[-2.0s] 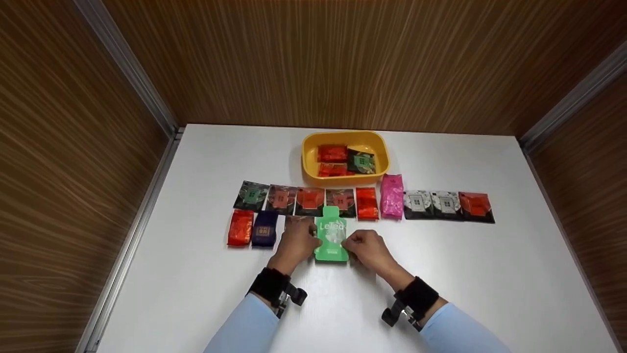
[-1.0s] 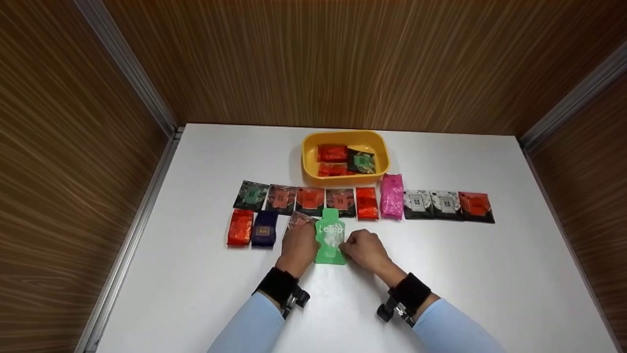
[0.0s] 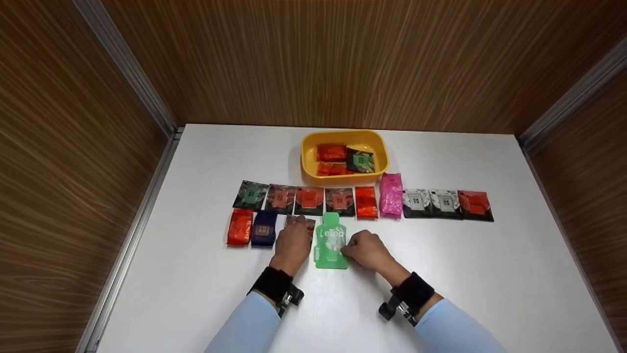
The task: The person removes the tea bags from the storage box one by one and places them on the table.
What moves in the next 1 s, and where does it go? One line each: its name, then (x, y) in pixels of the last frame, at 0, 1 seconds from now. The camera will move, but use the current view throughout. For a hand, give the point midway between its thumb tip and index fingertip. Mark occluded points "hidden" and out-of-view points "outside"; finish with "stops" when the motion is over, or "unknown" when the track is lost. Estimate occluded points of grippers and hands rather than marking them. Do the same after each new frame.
left hand: (312, 225) (328, 177)
right hand: (352, 251) (361, 182)

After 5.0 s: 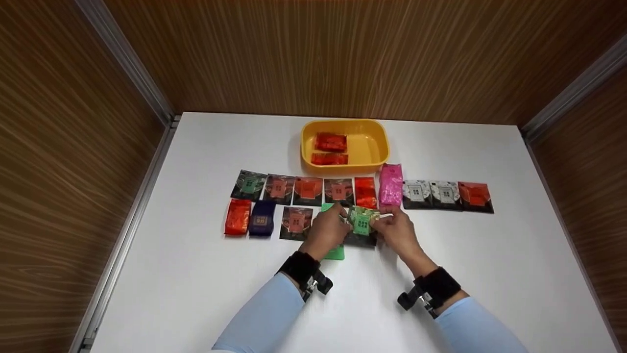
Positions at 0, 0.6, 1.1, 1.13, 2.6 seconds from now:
left hand: (354, 219) (351, 226) (348, 213) (347, 211) (340, 157)
right hand: (380, 215) (377, 218) (379, 211) (379, 210) (356, 145)

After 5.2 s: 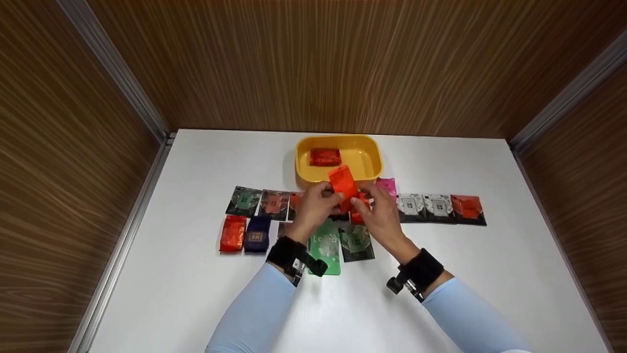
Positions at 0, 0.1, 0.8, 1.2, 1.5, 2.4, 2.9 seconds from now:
shiny red tea packet: (343, 185) (345, 190) (373, 223) (387, 245) stops
left hand: (348, 191) (352, 194) (371, 223) (371, 244) (369, 255) (366, 226) (339, 178)
right hand: (359, 191) (356, 197) (379, 225) (398, 240) (399, 242) (394, 223) (359, 173)

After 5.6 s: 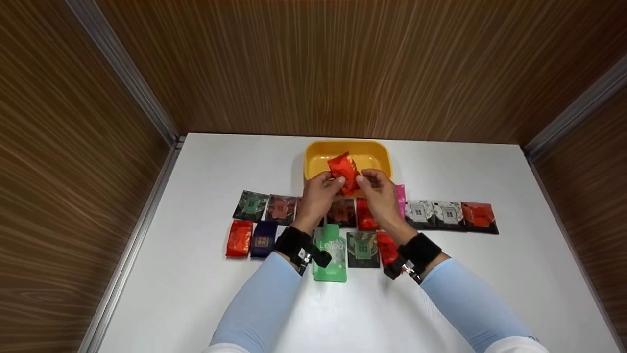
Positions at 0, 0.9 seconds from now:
shiny red tea packet: (344, 173) (390, 227)
left hand: (349, 174) (371, 225)
right hand: (364, 172) (400, 224)

